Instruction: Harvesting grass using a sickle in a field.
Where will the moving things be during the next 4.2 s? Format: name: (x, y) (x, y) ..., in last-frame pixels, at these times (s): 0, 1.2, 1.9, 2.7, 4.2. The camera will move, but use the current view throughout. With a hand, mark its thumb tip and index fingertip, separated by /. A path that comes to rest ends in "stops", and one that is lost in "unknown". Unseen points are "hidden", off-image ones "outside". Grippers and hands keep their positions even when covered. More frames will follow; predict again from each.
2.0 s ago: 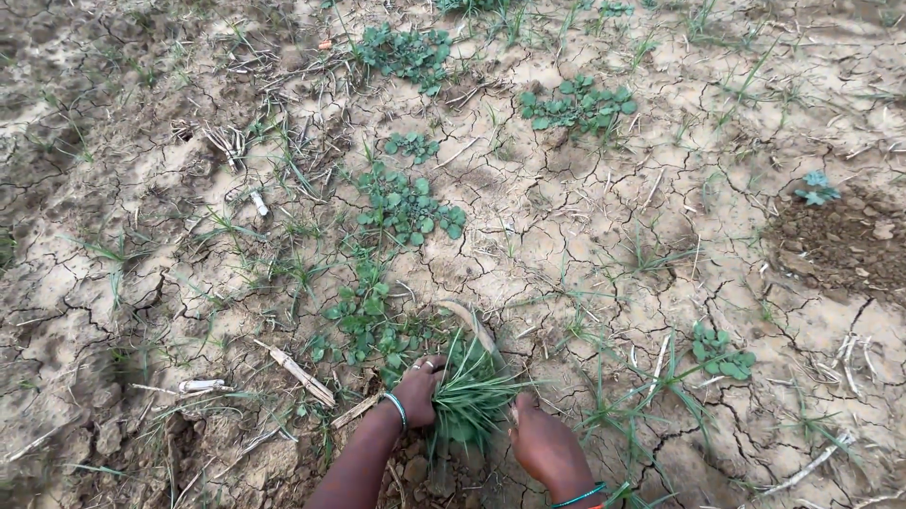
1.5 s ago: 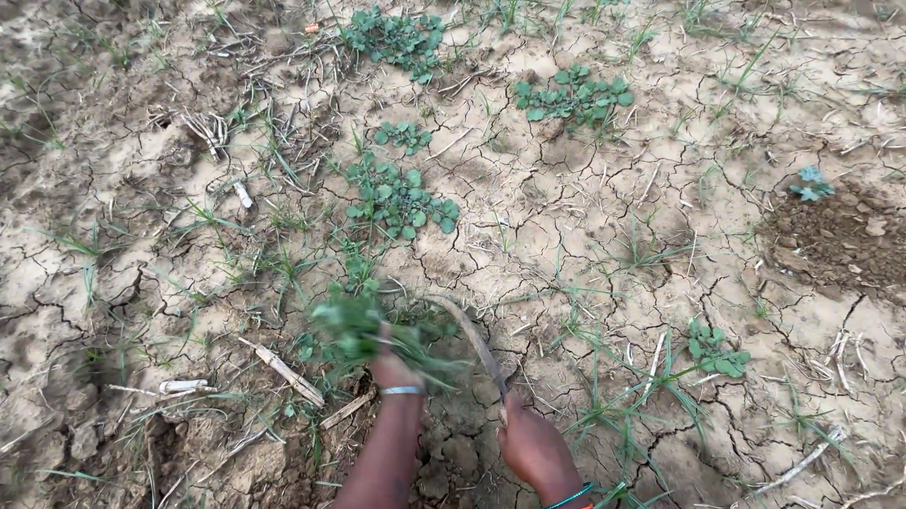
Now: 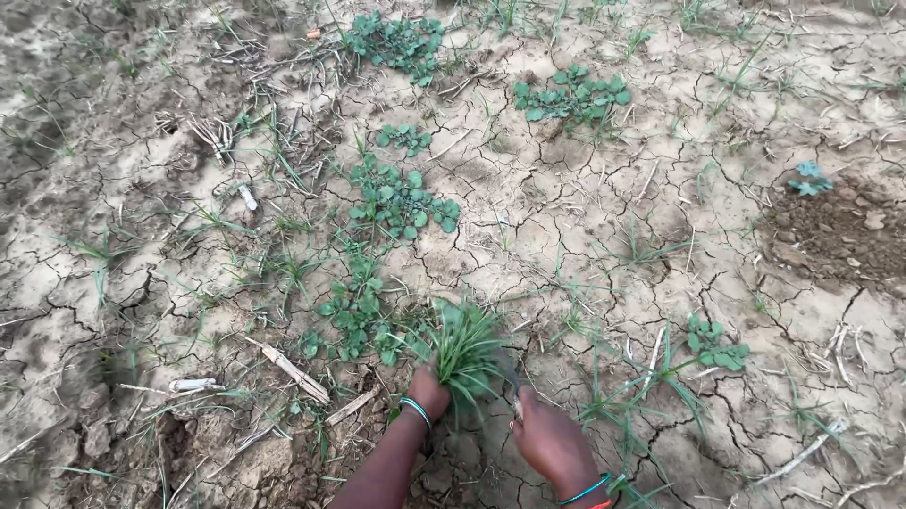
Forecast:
sickle: (505, 370) (464, 376) (478, 353) (500, 356) (465, 363)
bunch of green grass and weeds: (462, 353) (388, 307) (371, 320) (451, 307) (390, 315)
left hand: (443, 384)/(440, 354) (396, 325)/(389, 313) (397, 337)/(385, 338) (430, 336)/(425, 319) (399, 333)/(397, 343)
right hand: (513, 426)/(528, 401) (491, 443)/(497, 424) (505, 428)/(516, 410) (511, 418)/(528, 404) (498, 406)/(498, 436)

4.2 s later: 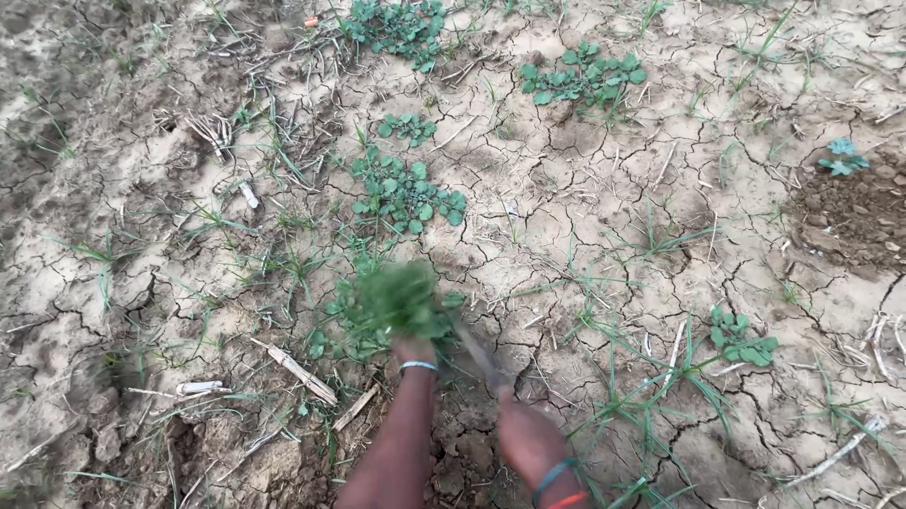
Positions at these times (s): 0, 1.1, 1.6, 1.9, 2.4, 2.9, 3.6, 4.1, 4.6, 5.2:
sickle: (474, 349) (499, 362) (481, 342) (483, 344) (484, 338) (479, 340) (486, 367) (473, 335) (488, 342) (479, 340)
bunch of green grass and weeds: (399, 301) (427, 311) (370, 324) (395, 309) (378, 331) (376, 325) (438, 283) (346, 326) (423, 314) (387, 302)
left hand: (408, 319)/(407, 329) (423, 333)/(408, 331) (384, 336)/(386, 332) (399, 358)/(394, 359) (403, 334)/(407, 341) (407, 331)/(396, 336) (433, 314)/(412, 296) (359, 344)/(346, 333) (418, 343)/(399, 332) (403, 331)/(397, 328)
right hand: (508, 393)/(508, 422) (526, 429)/(534, 412) (520, 419)/(530, 401) (520, 418)/(531, 408) (524, 418)/(533, 404) (520, 419)/(529, 401) (544, 435)/(535, 406) (511, 421)/(526, 401) (523, 420)/(537, 399) (526, 418)/(526, 412)

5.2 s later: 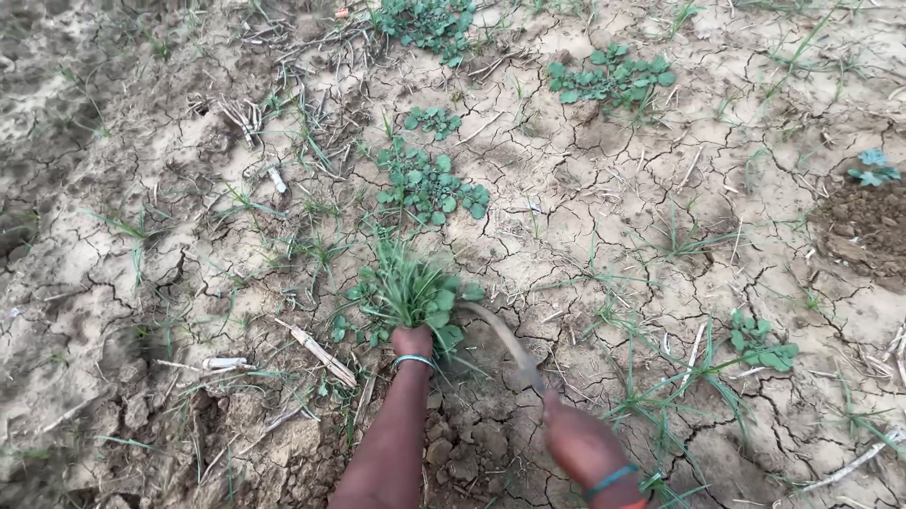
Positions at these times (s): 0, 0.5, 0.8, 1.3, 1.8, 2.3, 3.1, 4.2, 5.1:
sickle: (507, 336) (499, 347) (511, 336) (493, 338) (496, 339) (520, 347) (519, 334) (467, 334) (482, 338)
bunch of green grass and weeds: (412, 294) (401, 305) (389, 305) (389, 303) (391, 301) (445, 307) (461, 293) (386, 313) (391, 302)
left hand: (426, 324)/(420, 321) (410, 325)/(412, 323) (392, 324)/(397, 313) (417, 323)/(409, 314) (417, 322)/(402, 316) (442, 329)/(435, 316) (456, 319)/(452, 304) (398, 338)/(386, 328) (406, 328)/(391, 319)
right hand: (552, 417)/(551, 411) (531, 419)/(536, 420) (536, 417)/(551, 395) (523, 400)/(521, 422) (533, 398)/(533, 416) (551, 426)/(566, 403) (530, 410)/(551, 394) (501, 389)/(501, 358) (512, 400)/(506, 377)

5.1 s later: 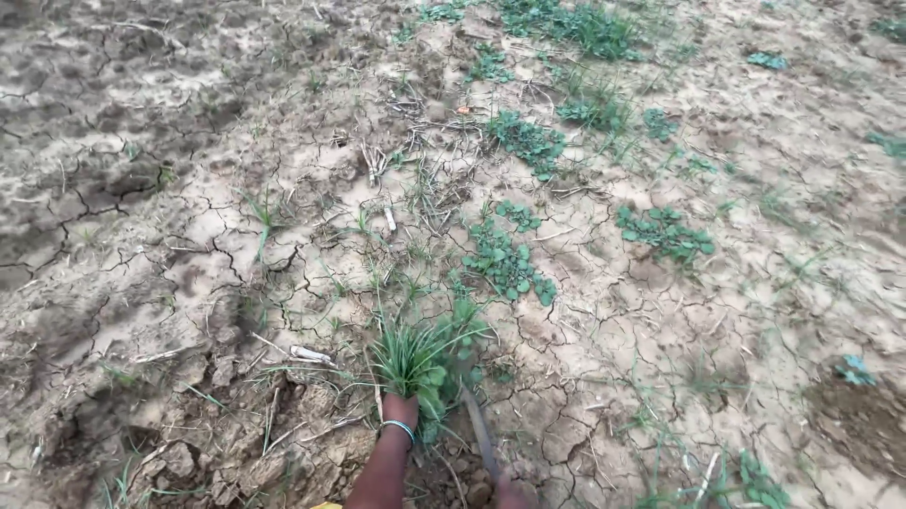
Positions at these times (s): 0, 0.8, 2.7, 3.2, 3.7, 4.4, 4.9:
sickle: (478, 424) (491, 429) hidden hidden hidden (469, 423) (425, 403)
bunch of green grass and weeds: (413, 361) (394, 370) (443, 322) (481, 328) (395, 361) (458, 348) (349, 325)
left hand: (419, 390)/(406, 377) (413, 396)/(390, 392) (450, 356)/(429, 340) (468, 356)/(456, 339) (407, 375)/(403, 363) (437, 375)/(432, 358) (340, 360)/(325, 338)
right hand: (490, 499)/(491, 473) (493, 499)/(515, 475) unknown

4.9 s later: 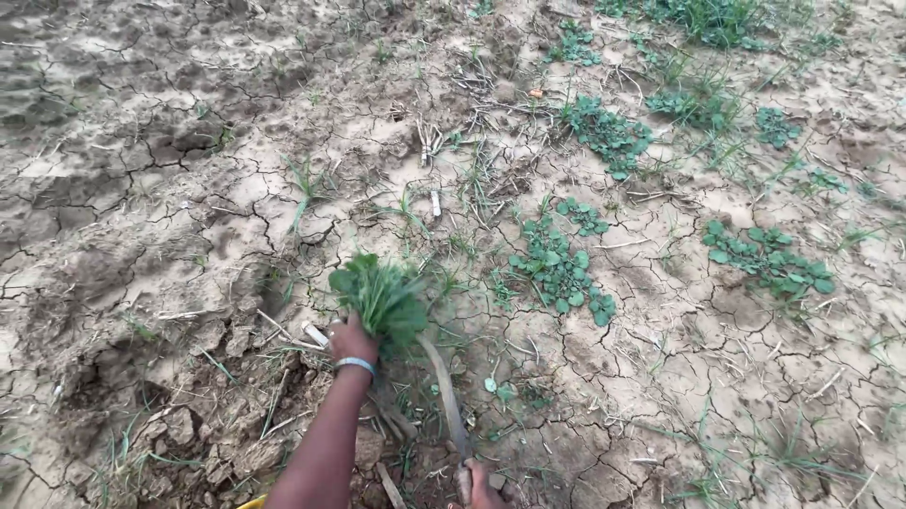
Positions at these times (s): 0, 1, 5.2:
sickle: (447, 393) (483, 383) (441, 432)
bunch of green grass and weeds: (382, 301) (431, 359) (423, 359)
left hand: (369, 334)/(357, 310) (390, 371)/(399, 347) (397, 389)/(396, 372)
right hand: (451, 494)/(473, 453) (467, 463)/(492, 433) outside/(469, 470)

